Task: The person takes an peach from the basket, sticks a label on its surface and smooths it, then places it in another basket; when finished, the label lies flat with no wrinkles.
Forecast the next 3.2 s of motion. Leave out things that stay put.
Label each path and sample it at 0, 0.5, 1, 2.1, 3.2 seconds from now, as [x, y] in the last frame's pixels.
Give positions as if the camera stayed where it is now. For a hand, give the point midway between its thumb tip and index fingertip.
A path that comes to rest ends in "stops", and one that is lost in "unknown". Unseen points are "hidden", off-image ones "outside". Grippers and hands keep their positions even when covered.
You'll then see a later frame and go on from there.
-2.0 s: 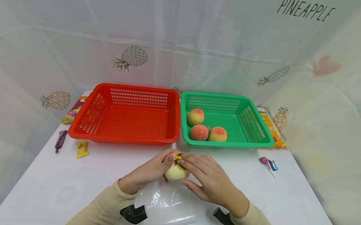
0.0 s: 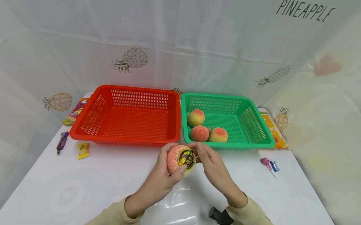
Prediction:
pink and pale yellow peach: [180, 161] [181, 165] [181, 155] [183, 142] [220, 116]
black and yellow sticker label: [187, 159] [187, 165] [186, 153] [185, 136] [225, 115]
left hand: [183, 157] [185, 164] [183, 155] [181, 132] [225, 114]
right hand: [190, 150] [187, 160] [190, 148] [268, 128] [267, 129]

